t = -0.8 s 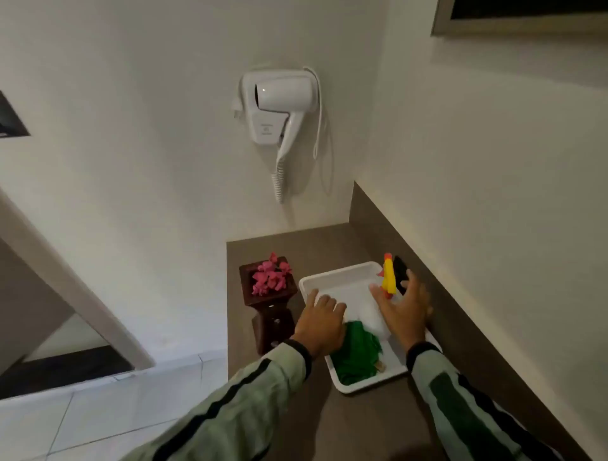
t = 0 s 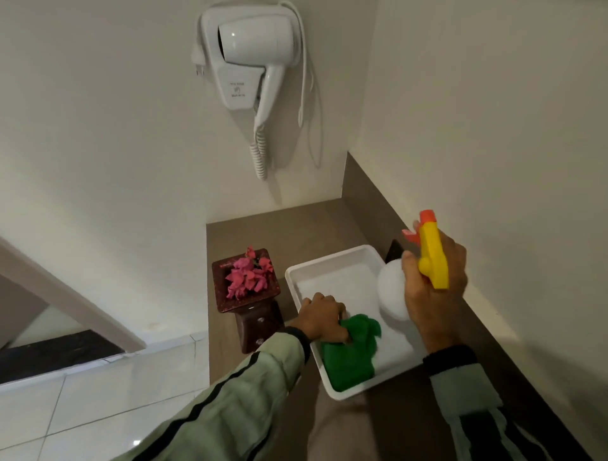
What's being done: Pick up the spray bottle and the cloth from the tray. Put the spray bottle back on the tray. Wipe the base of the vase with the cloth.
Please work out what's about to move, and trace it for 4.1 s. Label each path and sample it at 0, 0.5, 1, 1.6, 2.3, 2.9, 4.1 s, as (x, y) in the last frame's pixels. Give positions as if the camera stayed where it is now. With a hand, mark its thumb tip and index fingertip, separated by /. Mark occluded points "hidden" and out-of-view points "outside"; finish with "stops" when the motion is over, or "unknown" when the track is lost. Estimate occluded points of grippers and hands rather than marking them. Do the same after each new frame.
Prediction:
white spray bottle with yellow and red trigger head: (410, 277) (394, 438) (344, 454) (354, 386) (365, 269) stops
green cloth: (350, 352) (287, 412) outside (205, 433) (254, 431) (296, 385) (258, 358)
left hand: (349, 339)/(339, 319) (286, 408)/(280, 373) (196, 445)/(196, 436) (200, 421)/(201, 407) (245, 424)/(242, 409) (237, 321)/(231, 273) (249, 299)/(234, 245)
right hand: (407, 252)/(419, 229) (360, 385)/(355, 375) (313, 407)/(317, 395) (331, 335)/(348, 354) (363, 259)/(384, 258) (289, 374)/(299, 340) (256, 382)/(281, 345)

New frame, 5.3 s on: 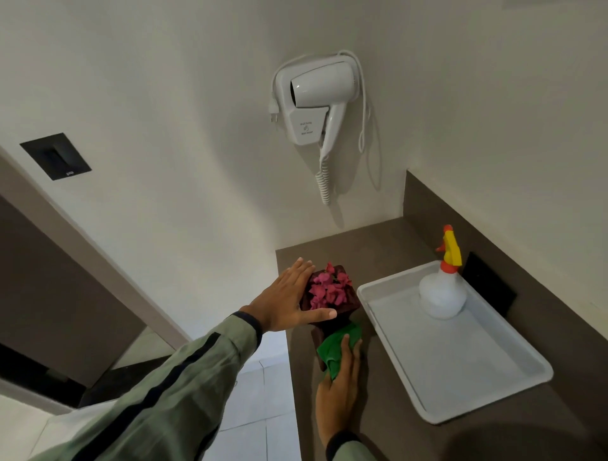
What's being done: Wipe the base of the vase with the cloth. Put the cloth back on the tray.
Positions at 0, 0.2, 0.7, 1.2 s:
green cloth: (337, 348) (314, 362) (368, 392) (447, 351)
left hand: (333, 313)/(313, 264) (333, 313)/(314, 264) (312, 336)/(292, 300) (436, 346)/(418, 322)
right hand: (330, 372)/(344, 337) (295, 401)/(309, 358) (360, 387)/(375, 368) (449, 341)/(475, 330)

